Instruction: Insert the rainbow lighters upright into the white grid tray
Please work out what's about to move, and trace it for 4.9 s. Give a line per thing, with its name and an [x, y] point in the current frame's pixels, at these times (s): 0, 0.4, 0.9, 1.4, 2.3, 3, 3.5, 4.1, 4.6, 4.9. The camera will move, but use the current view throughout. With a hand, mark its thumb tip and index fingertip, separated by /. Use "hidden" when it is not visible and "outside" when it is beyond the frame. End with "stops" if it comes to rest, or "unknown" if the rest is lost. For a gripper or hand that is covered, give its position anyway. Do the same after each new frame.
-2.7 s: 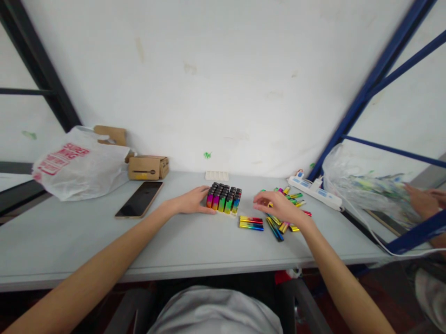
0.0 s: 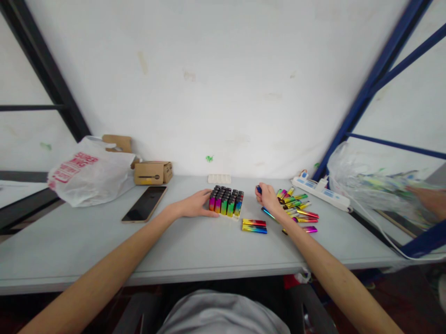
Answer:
white grid tray full of lighters: [226, 203] [226, 203] [226, 203] [225, 203] [224, 203] [225, 204] [223, 200] [230, 173] stops
white grid tray: [220, 179] [220, 179] [220, 179] [220, 179] [220, 179] [217, 180] [243, 168] [272, 165] [243, 184] [235, 201]
blue rainbow lighter: [259, 191] [257, 188] [258, 197] [239, 206] [237, 207] [242, 174] stops
left hand: [218, 216]/[220, 197] [218, 216]/[220, 197] [219, 216]/[219, 198] [219, 216]/[220, 198] [219, 216]/[220, 196] [218, 217]/[220, 195] [218, 213]/[216, 195] [225, 182]/[217, 180] [225, 184]/[218, 190] [220, 193]/[216, 197]
right hand: [256, 180]/[260, 195] [257, 177]/[250, 189] [254, 183]/[254, 185] [238, 205]/[240, 201] [234, 209]/[235, 200] [228, 183]/[224, 180] [249, 174]/[245, 169] [269, 175]/[266, 170] [247, 194]/[240, 190] [242, 200]/[238, 198]

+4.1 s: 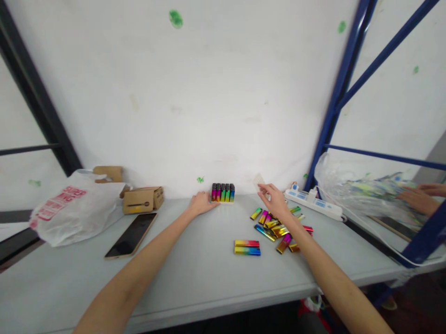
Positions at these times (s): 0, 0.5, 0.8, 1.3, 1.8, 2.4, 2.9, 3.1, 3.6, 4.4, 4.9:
white grid tray: [260, 183] [234, 205] [226, 223] [228, 225] [228, 228] [232, 226] [231, 226] [231, 226] [229, 228] [232, 229] [234, 230]
green rainbow lighter: [256, 213] [255, 214] [254, 215] [253, 216] [247, 205] [235, 204] [239, 210] [242, 210] [231, 214] [224, 215] [223, 215]
left hand: [219, 203]/[211, 202] [219, 205]/[213, 212] [213, 216]/[210, 220] [223, 235]/[223, 223] [221, 239]/[218, 221] [226, 237]/[223, 220] [226, 237]/[223, 220] [226, 237]/[222, 220] stops
right hand: [259, 193]/[256, 187] [240, 214]/[232, 210] [235, 221]/[231, 219] [254, 216]/[253, 213] [248, 207]/[249, 207] [231, 195]/[232, 198] [235, 201]/[241, 214] [237, 199]/[243, 214] [225, 210]/[227, 210] [222, 215]/[223, 211] [250, 202]/[251, 200]

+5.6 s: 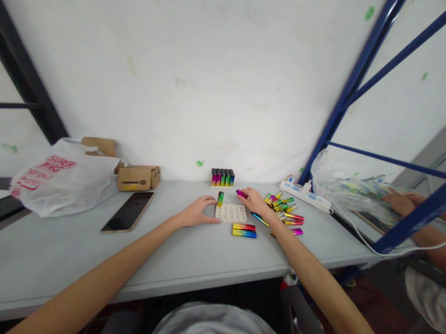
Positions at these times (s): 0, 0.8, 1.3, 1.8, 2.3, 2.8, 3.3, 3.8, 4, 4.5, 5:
purple rainbow lighter: [242, 194] [239, 197] [230, 200] stops
green rainbow lighter: hidden [264, 205] [264, 205] [264, 205] [264, 205] [262, 199] [260, 194] [249, 197] [247, 194] stops
right hand: [237, 196]/[240, 200] [231, 196]/[239, 203] [226, 195]/[231, 203] [224, 199]/[230, 204] [225, 199]/[230, 203] [228, 199]/[230, 200] [260, 197]/[260, 193] [251, 198]/[251, 196] [246, 194]/[247, 195] [241, 182]/[240, 189] [237, 190]/[243, 198]

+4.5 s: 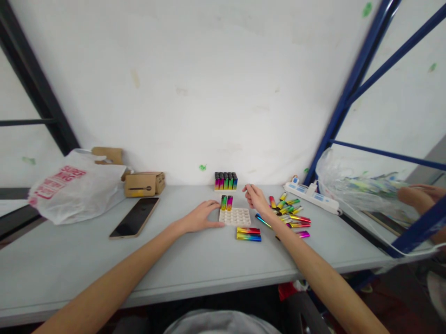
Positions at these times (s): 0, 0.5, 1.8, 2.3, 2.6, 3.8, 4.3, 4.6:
green rainbow lighter: [249, 195] [248, 195] [235, 203] stops
silver and gold lighter: hidden hidden hidden hidden [278, 192] hidden [246, 197] [248, 195]
right hand: [244, 185]/[244, 192] [241, 193]/[247, 201] [231, 204]/[239, 206] [241, 196]/[241, 201] [271, 190]/[272, 190] unknown

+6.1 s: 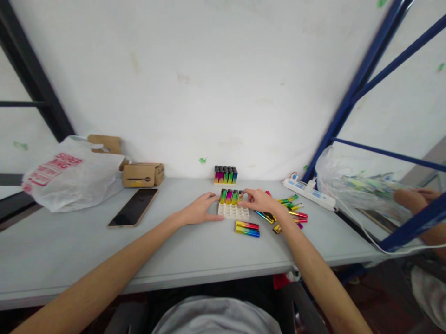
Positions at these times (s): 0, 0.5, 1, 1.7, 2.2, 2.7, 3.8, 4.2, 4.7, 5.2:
green rainbow lighter: [292, 199] [290, 199] [280, 181] [254, 187] [250, 187] [247, 196] stops
blue rainbow lighter: [264, 216] [264, 216] [264, 216] [264, 216] [264, 216] [264, 216] [252, 201] [260, 188] [256, 187] [252, 191]
right hand: [238, 203]/[242, 200] [288, 192]/[296, 192] [275, 183]/[276, 182] [247, 183]/[253, 194] [245, 184]/[246, 191] [245, 194]/[252, 202] [251, 197]/[253, 197] [257, 178]/[256, 183] [248, 183]/[254, 194] [244, 189]/[249, 197]

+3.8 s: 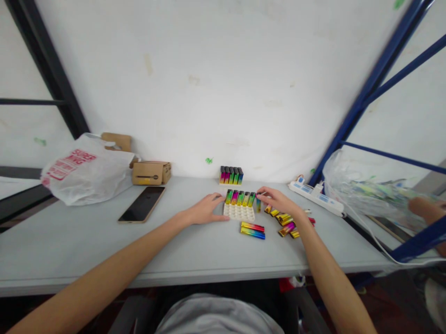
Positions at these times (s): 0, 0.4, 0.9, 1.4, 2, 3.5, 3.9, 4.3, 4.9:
blue rainbow lighter: [259, 202] [267, 189] [263, 189] [259, 193] [239, 198] [228, 197] stops
red rainbow lighter: [276, 198] [276, 198] [276, 198] [276, 198] [276, 198] [272, 196] [271, 188] [262, 187] [255, 195]
right hand: [257, 198]/[259, 198] [264, 180]/[263, 185] [255, 184]/[261, 195] [250, 190]/[255, 199] [234, 199]/[240, 205] [268, 196]/[272, 196] [267, 186]/[267, 189] [261, 179]/[258, 189] [253, 183]/[253, 199]

